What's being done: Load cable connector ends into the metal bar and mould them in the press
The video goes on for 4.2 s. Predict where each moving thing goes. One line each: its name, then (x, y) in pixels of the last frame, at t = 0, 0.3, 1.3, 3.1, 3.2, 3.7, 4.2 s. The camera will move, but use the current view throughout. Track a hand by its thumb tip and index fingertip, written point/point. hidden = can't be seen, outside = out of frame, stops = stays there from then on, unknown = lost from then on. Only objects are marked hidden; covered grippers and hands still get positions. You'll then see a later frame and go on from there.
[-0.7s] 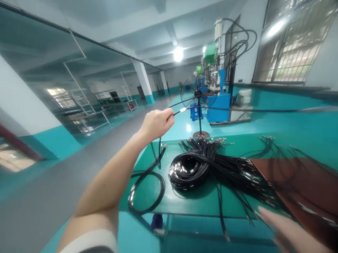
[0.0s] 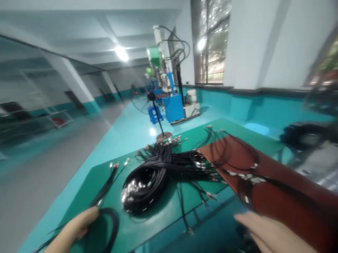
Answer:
black cable bundle with white labels: (244, 169) (244, 169) (247, 168) (209, 114) (213, 116) (251, 174) (287, 156)
black cable bundle with white labels: (248, 186) (248, 186) (248, 186) (248, 186) (248, 186) (248, 186) (307, 204)

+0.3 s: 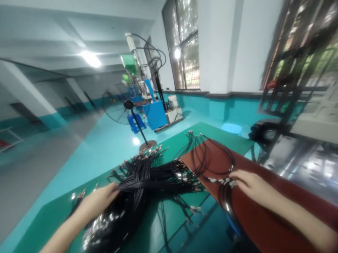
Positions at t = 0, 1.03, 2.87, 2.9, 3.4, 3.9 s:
black cable bundle with white labels: (224, 172) (224, 171) (186, 121) (189, 123) (228, 177) (254, 154)
black cable bundle with white labels: (227, 190) (227, 190) (227, 190) (227, 190) (227, 190) (274, 198)
left hand: (131, 184)/(133, 183) (228, 173)/(222, 173) (185, 123)/(185, 124) (190, 127)/(189, 128) (228, 178)/(222, 180) (280, 220)/(288, 207)
right hand: (237, 179)/(228, 177) (228, 160)/(223, 158) unknown

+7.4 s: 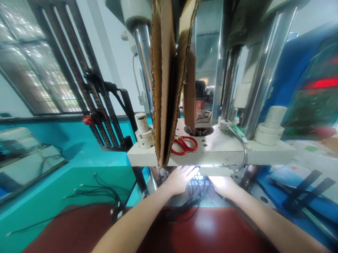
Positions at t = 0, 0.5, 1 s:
left hand: (187, 180)/(196, 171) (182, 168)/(179, 164) (189, 170)/(190, 165)

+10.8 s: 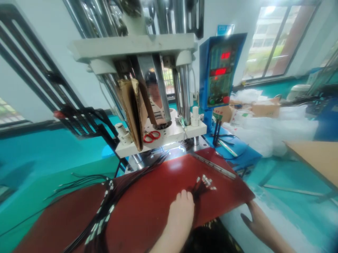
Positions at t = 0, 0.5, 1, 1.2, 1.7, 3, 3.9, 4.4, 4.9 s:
black cable bundle with metal connectors: (195, 193) (205, 205) (201, 210) (206, 203) (193, 190) (195, 196) (193, 190) (191, 187) (185, 187)
long metal bar: (214, 166) (214, 166) (214, 166) (214, 166) (207, 163) (201, 173) stops
left hand: (188, 201)/(189, 194) (200, 200)/(202, 206) (210, 197)/(206, 203) (217, 194)/(214, 197) (203, 187)/(200, 190) (210, 195)/(205, 198) (206, 188)/(203, 191) (204, 188)/(202, 191) (198, 180)/(197, 187)
right hand: (244, 211)/(240, 197) (252, 207)/(242, 193) (205, 176)/(194, 169) (206, 171)/(196, 166) (212, 171)/(207, 162) (207, 179)/(203, 184) (207, 178)/(202, 173) stops

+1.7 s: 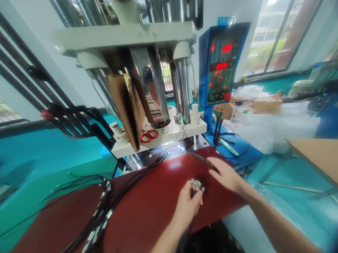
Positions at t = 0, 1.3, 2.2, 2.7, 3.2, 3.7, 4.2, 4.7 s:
black cable bundle with metal connectors: (191, 198) (194, 205) (191, 198) (189, 195) (183, 194) (184, 193) (183, 193) (178, 194)
long metal bar: (207, 163) (201, 174) (199, 173) (199, 174) (199, 172) (199, 175) stops
left hand: (203, 190)/(200, 192) (210, 198)/(205, 201) (206, 190)/(203, 194) (204, 191)/(202, 194) (198, 182)/(197, 189) (198, 182)/(199, 190) (198, 184)/(198, 191) (193, 180)/(188, 184)
right hand: (213, 172)/(207, 163) (207, 181)/(202, 186) (207, 180)/(202, 174) (207, 181)/(201, 174) (206, 180)/(201, 174) (206, 181)/(200, 175) stops

